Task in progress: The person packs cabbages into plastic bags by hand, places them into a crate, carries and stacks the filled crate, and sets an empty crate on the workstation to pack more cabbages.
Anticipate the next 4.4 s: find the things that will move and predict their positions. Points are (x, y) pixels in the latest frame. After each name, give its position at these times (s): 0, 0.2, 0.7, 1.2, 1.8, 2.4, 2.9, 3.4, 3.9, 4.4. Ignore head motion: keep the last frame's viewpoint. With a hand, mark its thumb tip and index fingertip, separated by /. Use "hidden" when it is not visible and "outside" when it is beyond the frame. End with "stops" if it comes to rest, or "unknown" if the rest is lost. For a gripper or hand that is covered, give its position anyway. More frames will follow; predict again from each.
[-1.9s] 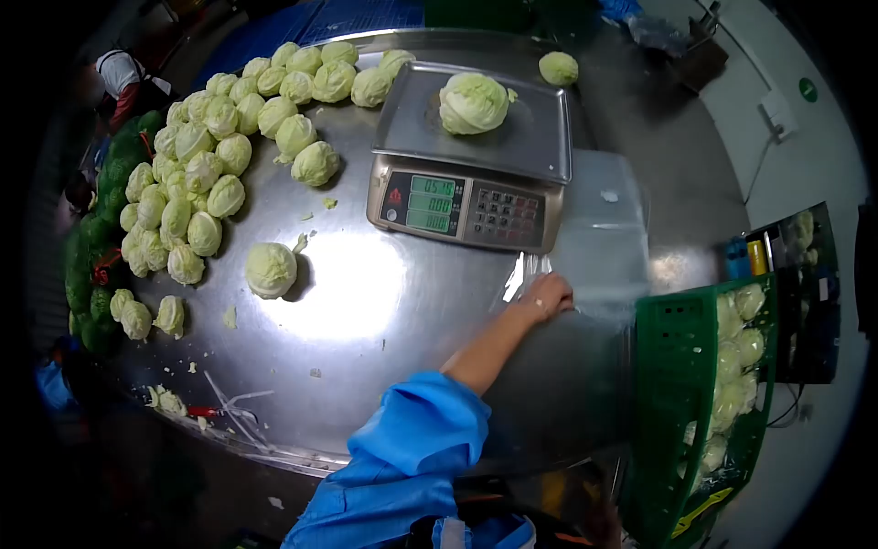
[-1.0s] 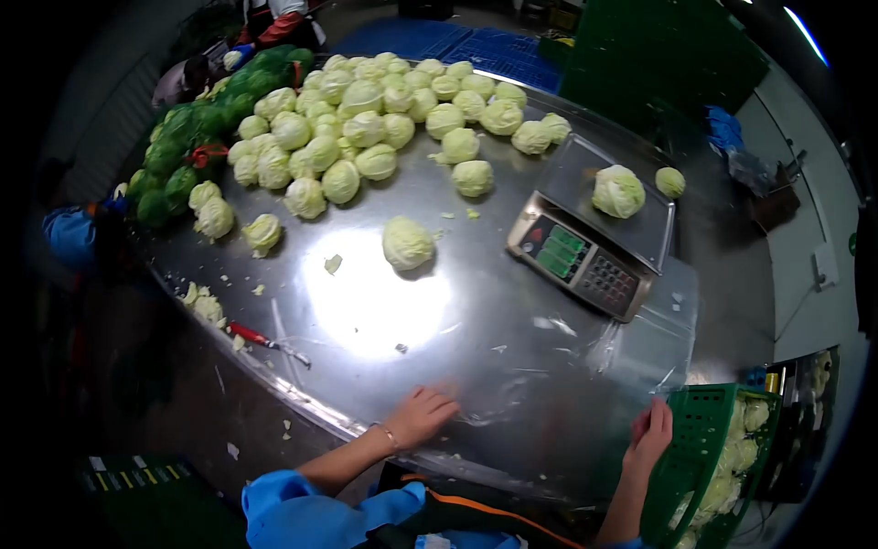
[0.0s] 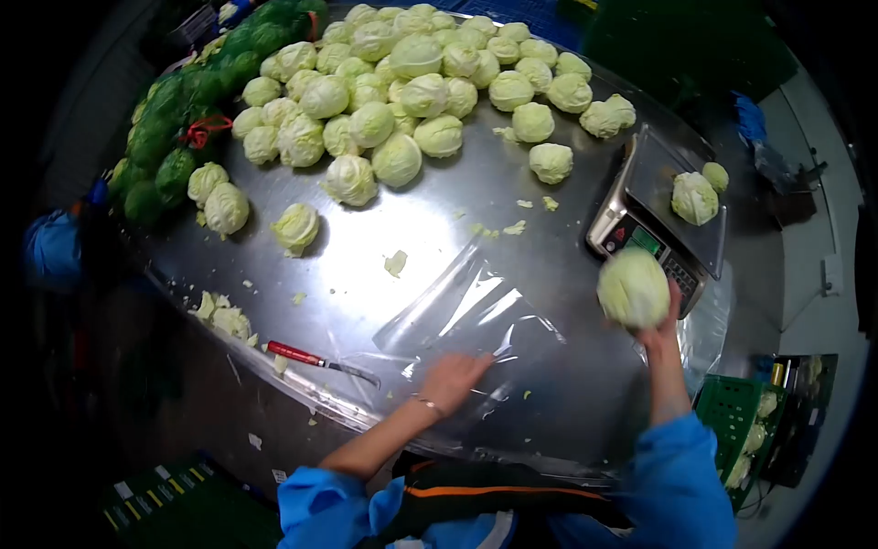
clear plastic bag: (460, 323) (471, 331) (456, 385) (416, 333) (460, 372) (564, 403) (579, 424) (646, 362) (589, 384) (592, 401)
pale green cabbage: (634, 288) (556, 424) (457, 355) (397, 319) (397, 319) hidden hidden (624, 319) (615, 374) (615, 374)
pale green cabbage: (226, 209) (226, 209) (226, 209) (226, 209) (253, 251) (541, 409) (577, 437) (653, 361) (595, 427) (595, 427)
left hand: (474, 374)/(482, 367) (492, 398)/(500, 388) (472, 401)/(477, 350) (249, 212)/(202, 211) (205, 240)/(258, 191) (522, 378)/(541, 396) (508, 387)/(487, 336) (606, 333)/(594, 329) (530, 420)/(518, 417) (530, 437)/(518, 440)
right hand: (669, 279)/(620, 263) (597, 408)/(559, 392) (505, 349)/(521, 316) (485, 312)/(482, 301) (531, 355)/(533, 346) (603, 375)/(590, 367) (629, 392)/(611, 386) (698, 364)/(698, 352) (614, 440)/(622, 433) (535, 469)/(540, 464)

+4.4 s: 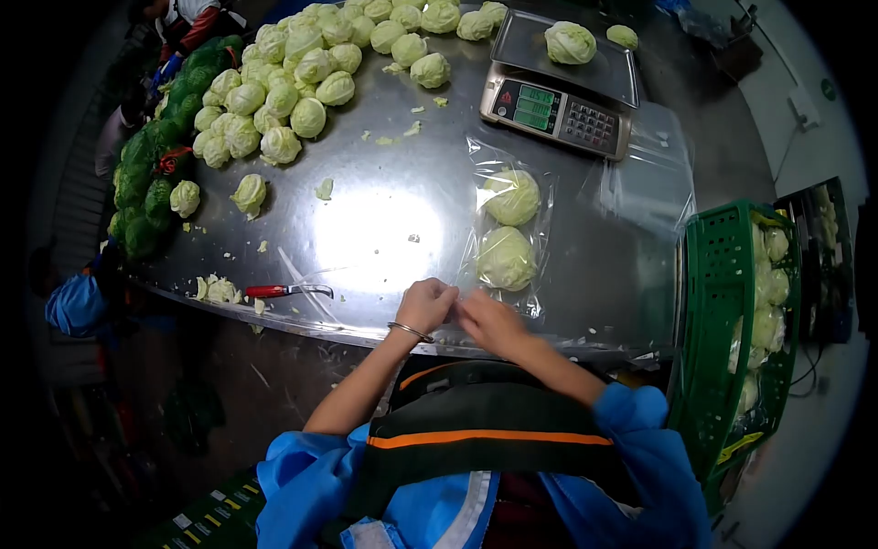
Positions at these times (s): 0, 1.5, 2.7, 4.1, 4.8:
clear plastic bag: (508, 236) (518, 270) (476, 319) (715, 357) (726, 362)
pale green cabbage: (510, 196) hidden (503, 283) (726, 376) (743, 374)
pale green cabbage: (505, 259) (494, 250) (469, 326) (729, 347) (735, 354)
left hand: (454, 288)/(450, 299) (410, 210)/(422, 209) (439, 306)/(440, 278) (739, 347)/(748, 344) (756, 356)/(767, 338)
right hand: (471, 324)/(475, 317) (631, 253)/(620, 249) (507, 338)/(498, 293) (750, 399)/(754, 390) (752, 399)/(763, 388)

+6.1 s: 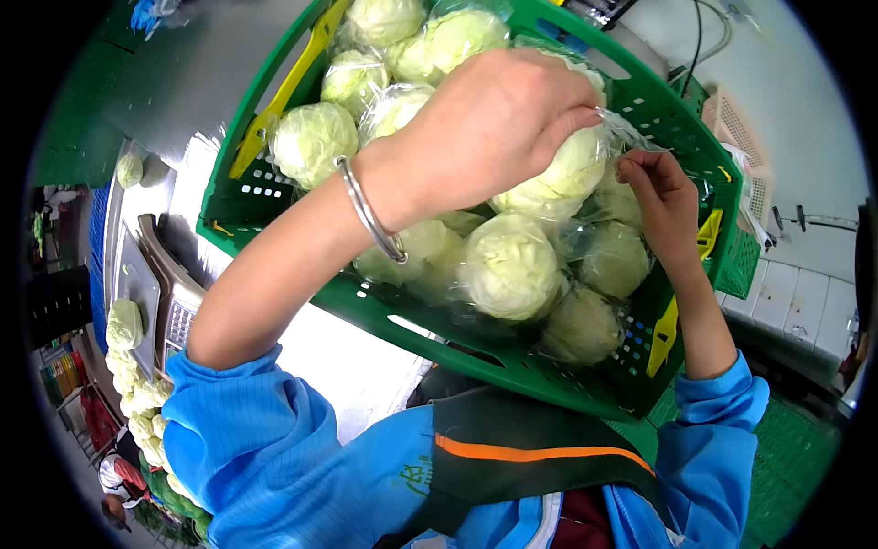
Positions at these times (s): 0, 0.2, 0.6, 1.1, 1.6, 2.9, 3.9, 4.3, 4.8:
pale green cabbage: (597, 371) (621, 401) hidden hidden hidden hidden hidden hidden hidden
bag of two cabbages with label: (556, 172) (690, 185) hidden outside outside (277, 541) outside (288, 546) (300, 544)
left hand: (588, 120)/(580, 103) (800, 151)/(783, 119) unknown
right hand: (626, 166)/(625, 158) (738, 198)/(735, 181) (722, 502)/(808, 344) outside/(480, 527) (375, 530)/(345, 512) (292, 523)/(274, 501) (270, 546)/(264, 501) (290, 542)/(272, 514) (302, 533)/(281, 511)

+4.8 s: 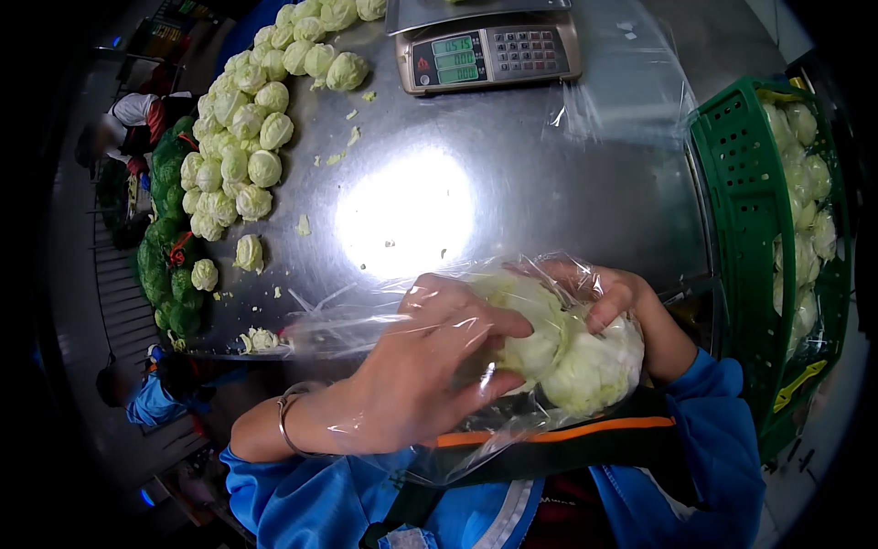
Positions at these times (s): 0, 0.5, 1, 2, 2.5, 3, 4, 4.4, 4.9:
bag of two cabbages with label: (560, 346) (553, 341) (554, 324) (572, 322) (564, 325) (560, 315) (556, 247) (519, 245) (505, 255)
torn cabbage leaf: hidden hidden hidden hidden (499, 338) (458, 391) (299, 171) stops
left hand: (511, 392)/(520, 346) (500, 393)/(514, 355) (502, 383)/(483, 369) (537, 385)/(551, 341) (491, 341)/(473, 321) (463, 362)/(437, 333) (527, 405)/(523, 373) (515, 344)/(495, 327) (457, 322)/(428, 309)
right hand: (595, 328)/(510, 279) (604, 319)/(511, 276) (609, 308)/(519, 270) (617, 312)/(529, 262) (616, 316)/(525, 263) (621, 307)/(532, 262) (637, 269)/(585, 182) (577, 269)/(571, 213) (622, 253)/(629, 243)

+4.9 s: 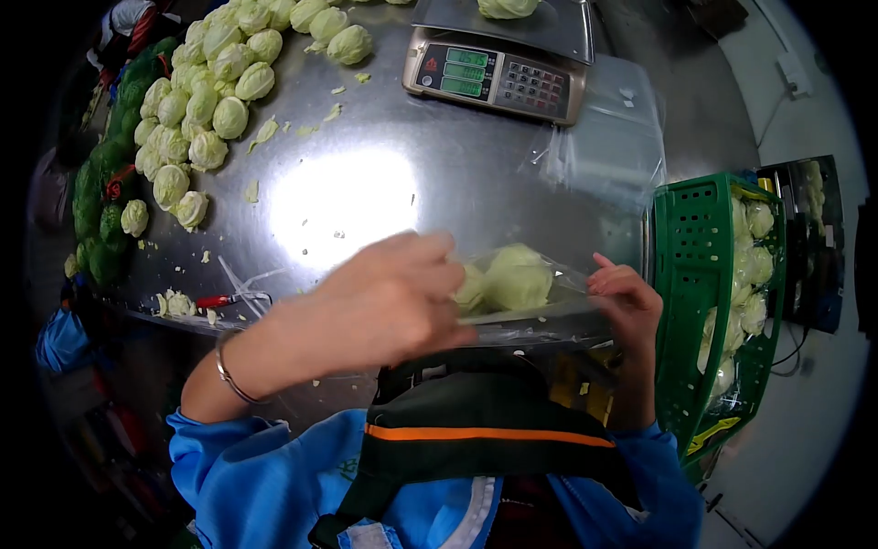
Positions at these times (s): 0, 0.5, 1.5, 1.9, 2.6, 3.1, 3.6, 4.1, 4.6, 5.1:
bag of two cabbages with label: (497, 281) (529, 261) (534, 260) (468, 277) (464, 302) (473, 312) (462, 310) (480, 292) (504, 270) (637, 326)
left hand: (451, 341)/(424, 323) (397, 289)/(386, 276) (496, 203)/(501, 215) (393, 263)/(409, 264) (390, 301)/(398, 297) (424, 274)/(419, 270) (417, 282)/(442, 257) (439, 263)/(447, 247) (402, 249)/(448, 269) (591, 307)/(602, 317)
right hand: (590, 299)/(600, 293) (608, 316)/(620, 313) (644, 337)/(644, 332) (589, 285)/(579, 280) (566, 301)/(559, 294) (531, 296)/(527, 311) (493, 302)/(491, 276) (555, 244)/(524, 247) (545, 276)/(549, 247) (688, 366)/(711, 339)

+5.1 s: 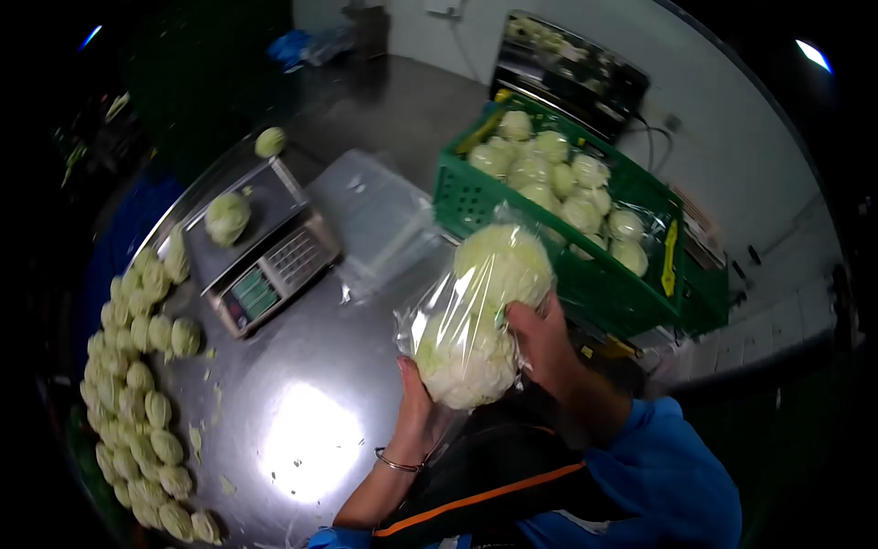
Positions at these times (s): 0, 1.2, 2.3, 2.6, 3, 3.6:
clear plastic bag: hidden (576, 255) (577, 262) (574, 264) (597, 270) (552, 252)
pale green cabbage: hidden (597, 262) (598, 261) (595, 271) (618, 282) (554, 279)
pale green cabbage: hidden (568, 252) (573, 258) (566, 260) (589, 262) (554, 241)
bag of two cabbages: (627, 242) (627, 242) (627, 242) (629, 250) (653, 258) (626, 342)
bag of two cabbages with label: (480, 316) (599, 189) (578, 218) (577, 223) (603, 229) (604, 254)
green crate with yellow handles: (562, 213) (562, 213) (566, 213) (570, 218) (606, 231) (614, 255)
left hand: (406, 357)/(444, 345) (600, 237)/(600, 222) (484, 124)/(477, 124) (482, 125)/(471, 131) (509, 114)/(503, 116) (593, 142)/(590, 142)
right hand: (501, 305)/(514, 262) (624, 180)/(609, 150) (676, 242)/(672, 243) (682, 254)/(681, 251) (706, 276)/(706, 272) (670, 311)/(667, 318)

